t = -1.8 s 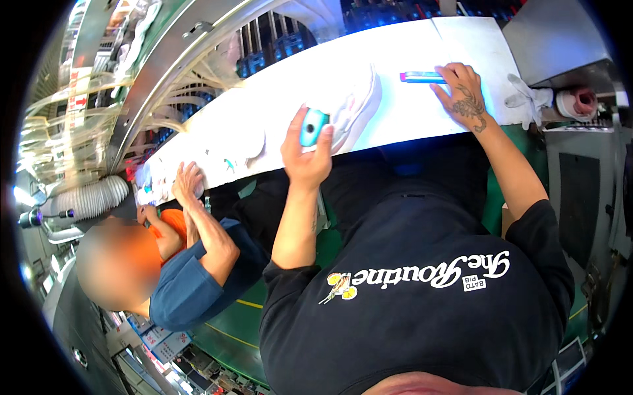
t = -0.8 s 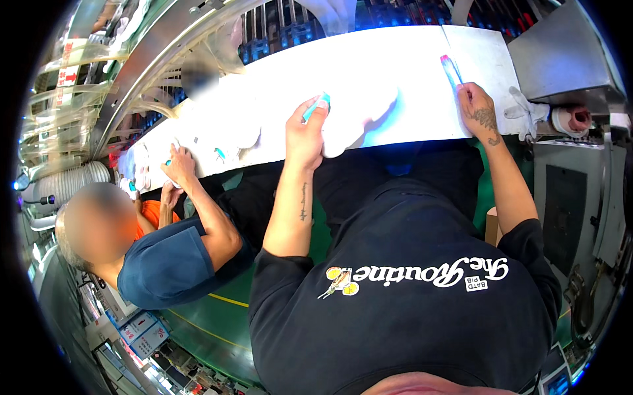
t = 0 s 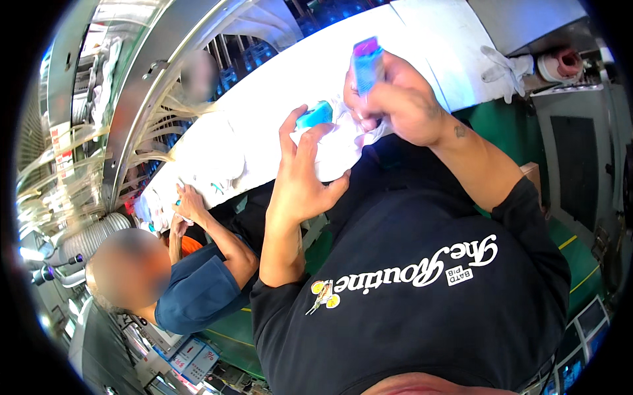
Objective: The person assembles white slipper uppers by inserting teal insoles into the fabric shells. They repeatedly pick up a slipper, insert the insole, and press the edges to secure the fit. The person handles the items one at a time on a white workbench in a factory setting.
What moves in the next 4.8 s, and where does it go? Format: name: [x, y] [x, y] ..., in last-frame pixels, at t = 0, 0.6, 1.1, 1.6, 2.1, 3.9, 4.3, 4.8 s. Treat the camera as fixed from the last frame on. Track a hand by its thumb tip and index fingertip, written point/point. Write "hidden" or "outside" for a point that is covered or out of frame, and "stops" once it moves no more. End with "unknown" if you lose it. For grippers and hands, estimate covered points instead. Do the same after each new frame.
white shoe on teal last: [339, 138] [348, 146] [350, 149] [341, 148] [339, 147] hidden hidden hidden
blue pen-like tool with pink end: [367, 71] [391, 92] [392, 106] [382, 91] [391, 92] [440, 69] stops
left hand: [343, 172]/[330, 126] [365, 174]/[345, 131] [360, 176]/[351, 144] [358, 172]/[343, 138] [354, 170]/[340, 138] [335, 132]/[316, 117] [322, 113]/[307, 105] [220, 45]/[204, 47]
right hand: [358, 88]/[355, 89] [411, 55]/[381, 91] [389, 62]/[386, 106] [401, 51]/[370, 90] [409, 59]/[379, 91] unknown

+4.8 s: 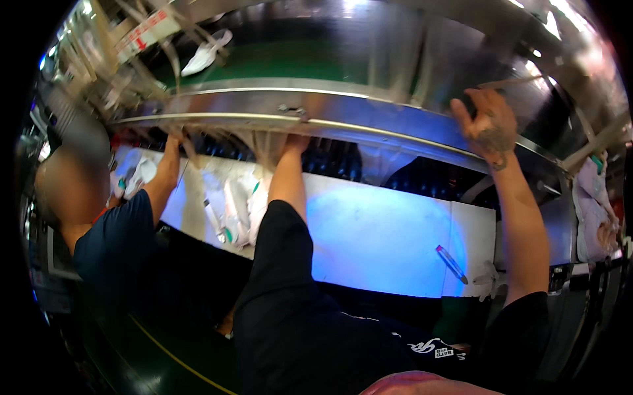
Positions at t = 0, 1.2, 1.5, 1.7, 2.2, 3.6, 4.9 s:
white shoe upper on teal last: hidden [347, 233] [347, 233] [347, 233] [347, 233] [358, 230] [345, 274]
white shoe sole: [206, 54] [206, 54] [201, 52] [205, 53] [219, 71] [401, 269] [387, 274]
left hand: [315, 123]/[302, 109] [208, 65]/[194, 72] [196, 74]/[174, 68] [196, 71]/[173, 66] [220, 106]/[212, 106] [357, 236]/[348, 205] [363, 250]/[367, 246]
right hand: [454, 103]/[471, 92] [456, 100]/[473, 99] [450, 99]/[468, 99] [456, 100]/[473, 101] [460, 102]/[479, 93] [396, 283]/[401, 266] [381, 264]/[383, 260]

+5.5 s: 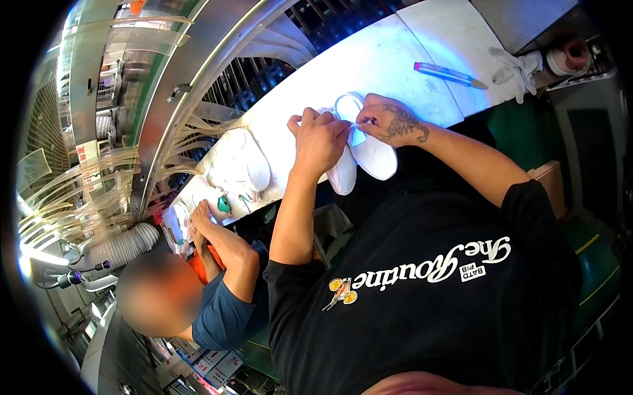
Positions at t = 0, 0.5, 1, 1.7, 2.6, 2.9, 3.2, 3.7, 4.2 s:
left hand: [345, 132]/[347, 128] [346, 134]/[346, 129] [347, 131]/[346, 127] [347, 132]/[346, 129] [348, 133]/[349, 128] [351, 130]/[352, 128] [356, 134]/[354, 126] [349, 121]/[342, 119] [333, 124]/[325, 118]

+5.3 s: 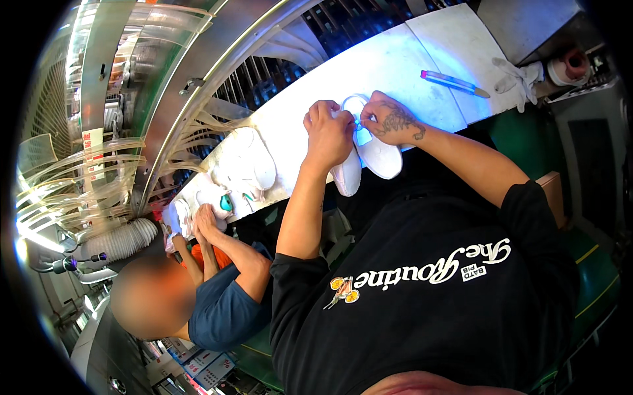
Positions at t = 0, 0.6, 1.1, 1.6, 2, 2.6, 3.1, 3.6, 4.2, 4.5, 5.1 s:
white shoe upper on teal last: [346, 168] [348, 172] [349, 172] [336, 146] [349, 149] [389, 157] [389, 162] [388, 157] [384, 162] [390, 155] [398, 150]
white shoe sole: [374, 142] [376, 149] [376, 149] [370, 139] [368, 182] [407, 191] [406, 193] [402, 187] [395, 190] [401, 185] [407, 179]
left hand: [351, 129]/[351, 121] [351, 127]/[350, 117] [353, 129]/[352, 121] [348, 163]/[322, 149] [342, 181]/[329, 166] [403, 194]/[389, 185] [398, 194]/[385, 191] [391, 188]/[371, 180] [401, 193]/[375, 185] [405, 190]/[377, 179] [415, 184]/[387, 174]
right hand: [365, 125]/[366, 121] [364, 125]/[362, 119] [368, 126]/[368, 123] [396, 164]/[384, 140] [382, 188]/[370, 177] [414, 181]/[415, 173] [405, 191]/[411, 181] [405, 183]/[416, 160] [405, 188]/[393, 161] [403, 191]/[401, 159] [413, 180]/[408, 153]

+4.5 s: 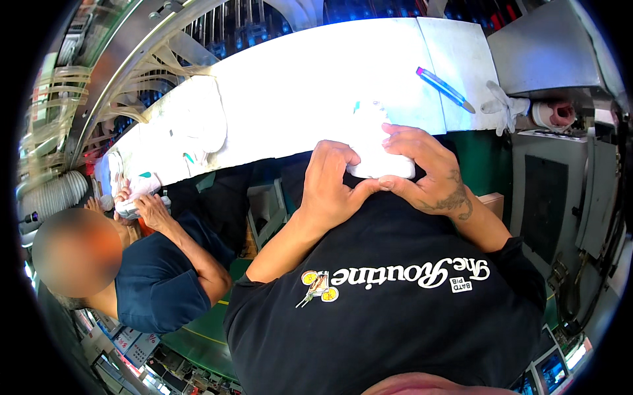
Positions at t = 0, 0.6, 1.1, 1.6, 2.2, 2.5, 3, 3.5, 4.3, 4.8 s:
white shoe upper on teal last: [376, 140] [383, 137] [389, 134] [389, 130] [400, 136] [415, 138] [353, 136] [360, 138] [336, 135] [324, 135]
white shoe sole: [381, 175] [386, 170] [391, 168] [392, 161] [405, 166] [416, 166] [356, 168] [357, 179] [334, 173] [327, 165]
left hand: [379, 180]/[354, 162] [389, 176]/[363, 159] [393, 178]/[373, 165] [392, 167]/[377, 155] [392, 165]/[393, 115] [405, 165]/[417, 124] [360, 174]/[348, 131] [356, 163]/[353, 143] [329, 166]/[319, 145] [330, 167]/[310, 144]
right hand: [382, 181]/[390, 147] [395, 172]/[397, 143] [407, 162]/[407, 139] [404, 156]/[413, 135] [408, 163]/[412, 122] [415, 165]/[435, 126] [366, 182]/[371, 143] [359, 192]/[372, 181] [332, 184]/[341, 164] [328, 169]/[337, 146]

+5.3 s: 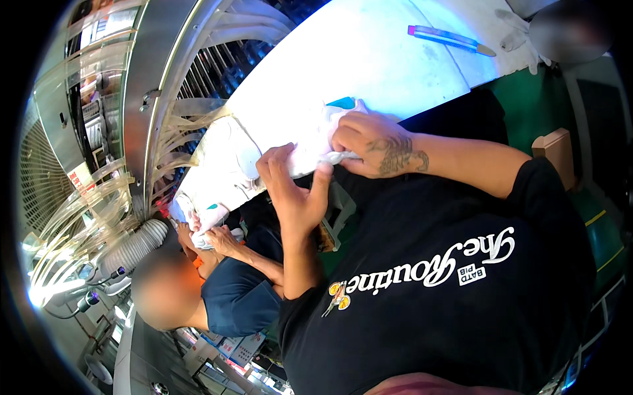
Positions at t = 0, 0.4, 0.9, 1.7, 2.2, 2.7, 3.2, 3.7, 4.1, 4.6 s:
white shoe upper on teal last: [318, 133] [319, 137] [326, 124] [345, 114] [343, 122] [346, 116] [350, 113] [338, 125] [339, 134] [369, 149]
white shoe sole: [338, 157] [337, 148] [346, 146] [374, 136] [371, 147] [371, 142] [374, 140] [365, 144] [365, 150] [387, 177]
left hand: [324, 165]/[293, 147] [315, 158]/[292, 145] [313, 135]/[280, 132] [358, 165]/[346, 139] [356, 175]/[361, 138] [351, 170]/[351, 148] [356, 173]/[355, 152] [349, 165]/[342, 147] [353, 169]/[344, 153] [386, 184]/[364, 161]
right hand: [344, 163]/[342, 149] [339, 153]/[338, 122] [350, 124]/[356, 99] [311, 72]/[324, 71] [300, 95]/[312, 89] [303, 86]/[315, 80] [303, 91]/[314, 85] [295, 101]/[308, 91] [294, 110]/[307, 96] [332, 119]/[343, 120]

